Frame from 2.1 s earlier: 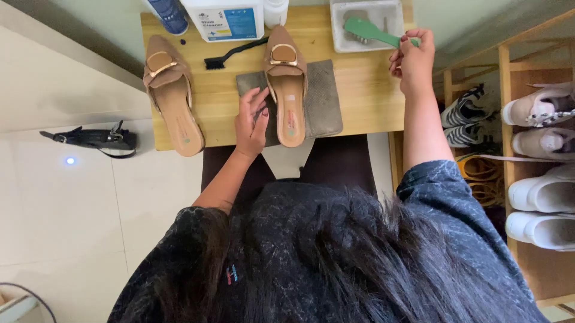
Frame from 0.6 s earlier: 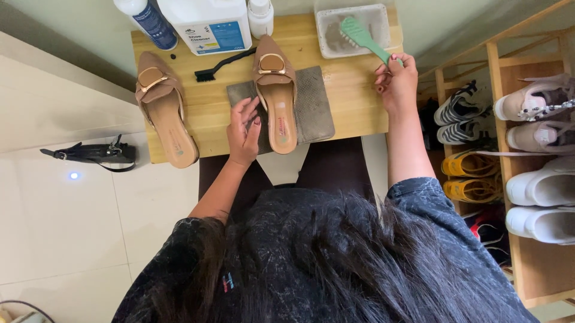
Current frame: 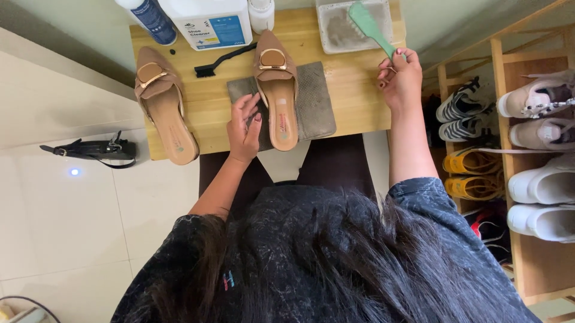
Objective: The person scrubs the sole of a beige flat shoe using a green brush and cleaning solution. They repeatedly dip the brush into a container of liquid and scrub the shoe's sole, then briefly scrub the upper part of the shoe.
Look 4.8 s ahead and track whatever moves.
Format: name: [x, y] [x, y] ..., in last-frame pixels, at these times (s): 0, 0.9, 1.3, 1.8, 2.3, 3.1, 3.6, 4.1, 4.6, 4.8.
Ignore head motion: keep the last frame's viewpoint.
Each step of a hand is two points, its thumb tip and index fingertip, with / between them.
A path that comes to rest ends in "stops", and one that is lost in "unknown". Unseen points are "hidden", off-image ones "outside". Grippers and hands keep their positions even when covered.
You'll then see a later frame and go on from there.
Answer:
green scrub brush: [374, 31] [375, 35] [376, 40] [372, 37] [366, 37] [373, 32] [323, 91] [296, 108] [297, 98] [280, 114]
beige flat shoe with gold buckle: [277, 91] [277, 91] [278, 88] [289, 94] [279, 91] [276, 92] [274, 109] [268, 112] [266, 111] [264, 114]
left hand: [259, 116]/[252, 98] [277, 110]/[258, 84] [304, 135]/[288, 92] [260, 124]/[249, 103] [269, 138]/[248, 109] [264, 136]/[243, 113] [263, 149]/[245, 129] [256, 150]/[241, 125] stops
right hand: [396, 51]/[397, 54] [394, 59]/[395, 59] [396, 60]/[396, 64] [391, 59]/[393, 60] [390, 54]/[392, 56] [393, 57]/[394, 58] [344, 121]/[345, 113] [311, 127]/[307, 116] [306, 122]/[305, 105] [296, 141]/[290, 120]

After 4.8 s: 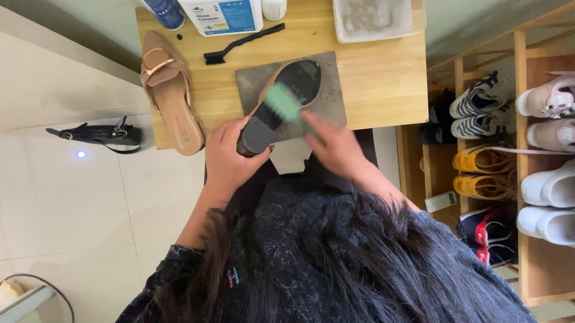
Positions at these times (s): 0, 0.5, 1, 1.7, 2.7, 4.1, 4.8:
green scrub brush: [290, 108] [288, 109] [283, 105] [278, 125] [270, 113] [310, 99] [291, 111]
beige flat shoe with gold buckle: [274, 108] [278, 109] [278, 110] [282, 104] [287, 92] [281, 110] [270, 121]
left hand: [268, 145]/[250, 118] [272, 145]/[250, 120] [276, 143]/[254, 117] [262, 140]/[248, 128] [268, 131]/[249, 115] [276, 147]/[258, 126] [272, 148]/[247, 121]
right hand: [306, 137]/[300, 114] [312, 135]/[303, 117] [310, 126]/[295, 110] [306, 144]/[293, 130] [293, 135]/[282, 118] [326, 133]/[321, 114] [316, 142]/[306, 123]

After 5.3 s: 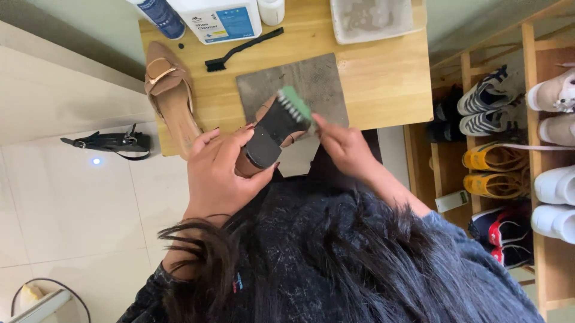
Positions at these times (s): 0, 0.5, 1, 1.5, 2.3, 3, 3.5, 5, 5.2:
green scrub brush: [300, 109] [300, 111] [298, 113] [310, 99] [300, 115] [305, 112] [315, 104] stops
beige flat shoe with gold buckle: [271, 130] [269, 133] [273, 132] [279, 125] [282, 127] [291, 120] [310, 116] [301, 107] [289, 106]
left hand: [272, 161]/[253, 133] [268, 163]/[247, 134] [275, 163]/[256, 132] [279, 159]/[259, 127] [288, 150]/[268, 116] [300, 142]/[282, 103] [315, 138]/[299, 94] [284, 107]/[275, 64] [259, 109]/[248, 64]
right hand: [320, 138]/[309, 128] [321, 138]/[311, 120] [318, 144]/[310, 124] [329, 128]/[321, 111] [322, 148]/[314, 126] [324, 145]/[317, 124] [333, 130]/[325, 110] [330, 133]/[323, 112] [328, 127]/[321, 108]

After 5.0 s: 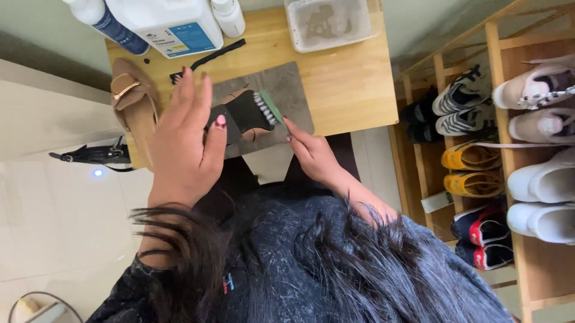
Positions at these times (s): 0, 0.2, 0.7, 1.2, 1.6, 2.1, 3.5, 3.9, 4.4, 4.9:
green scrub brush: [273, 110] [276, 108] [269, 104] [263, 105] [288, 91] [279, 108] [246, 120] [258, 114] [247, 121] [249, 123]
beige flat shoe with gold buckle: [238, 118] [229, 116] [220, 112] [230, 105] [232, 105] [235, 109] [245, 112] [245, 112] [254, 107] [246, 108]
left hand: [219, 118]/[208, 77] [196, 121]/[183, 78] [196, 118]/[168, 65] [226, 115]/[197, 55] [214, 120]/[174, 57] [221, 126]/[186, 71] [236, 155]/[207, 69] [242, 156]/[208, 67] [235, 174]/[183, 89] [231, 174]/[161, 87]
right hand: [291, 139]/[284, 119] [291, 133]/[284, 115] [289, 131]/[280, 111] [281, 138]/[274, 116] [305, 116]/[298, 98] [293, 133]/[287, 116] [269, 155]/[263, 129] [284, 144]/[271, 125] [279, 156]/[268, 131] [285, 159]/[274, 135]

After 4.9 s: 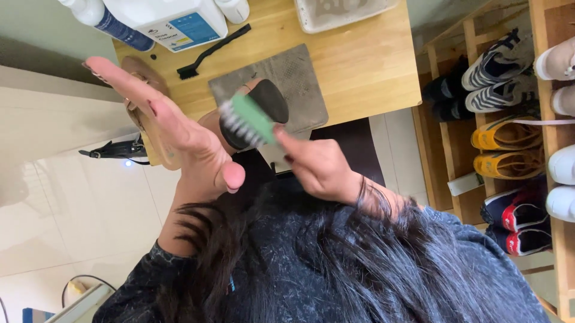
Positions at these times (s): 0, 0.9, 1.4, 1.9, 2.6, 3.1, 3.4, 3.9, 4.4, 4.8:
green scrub brush: [254, 122] [347, 1] [336, 3] outside [346, 1] [350, 2] outside outside outside outside
beige flat shoe with gold buckle: [244, 115] [231, 127] [225, 131] [220, 132] [216, 129] [217, 123] [221, 123] stops
left hand: [235, 183]/[151, 103] [262, 189]/[187, 106] [260, 192]/[188, 106] [259, 194]/[187, 106] [257, 187]/[182, 101] [257, 187]/[180, 99] [261, 188]/[185, 101] [262, 186]/[182, 103] stops
right hand: [294, 157]/[281, 134] [356, 25]/[357, 14] [344, 24]/[342, 20] [352, 33]/[353, 14] [353, 38]/[354, 26] [356, 47]/[357, 26] [357, 36]/[359, 19] [362, 34]/[361, 21] [358, 38]/[357, 28] [357, 35]/[358, 26]

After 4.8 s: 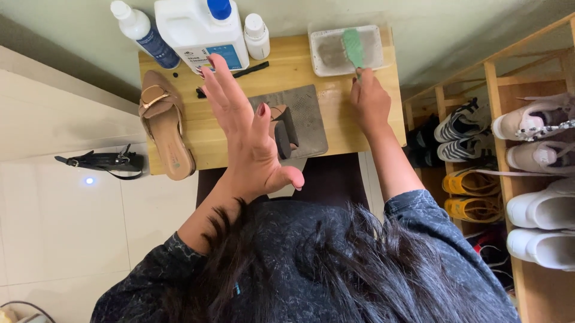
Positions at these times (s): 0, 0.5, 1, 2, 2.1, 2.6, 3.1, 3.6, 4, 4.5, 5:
green scrub brush: [354, 53] [320, 104] [320, 141] [296, 134] [294, 125] [297, 137] [308, 130] [324, 116] [319, 128] [332, 125] [309, 122]
beige flat shoe with gold buckle: [281, 129] [276, 127] [292, 145] [285, 142] [285, 140] [288, 146] [286, 143] [297, 128] [291, 123] [291, 121] [282, 119]
left hand: [297, 189]/[264, 106] [289, 196]/[252, 121] [330, 216]/[297, 176] [322, 205]/[283, 157] [322, 202]/[284, 160] [320, 216]/[280, 181] [293, 186]/[249, 145] [263, 111]/[238, 82] [268, 99]/[233, 69] [257, 105]/[219, 65] [250, 112]/[204, 64]
right hand: [359, 83]/[359, 76] [350, 141]/[344, 115] [353, 157]/[342, 144] [328, 148]/[311, 132] [331, 140]/[316, 127] [330, 155]/[318, 142] [340, 158]/[330, 141] [341, 153]/[340, 133] [345, 160]/[339, 146] [346, 161]/[347, 143] [320, 159]/[319, 138]

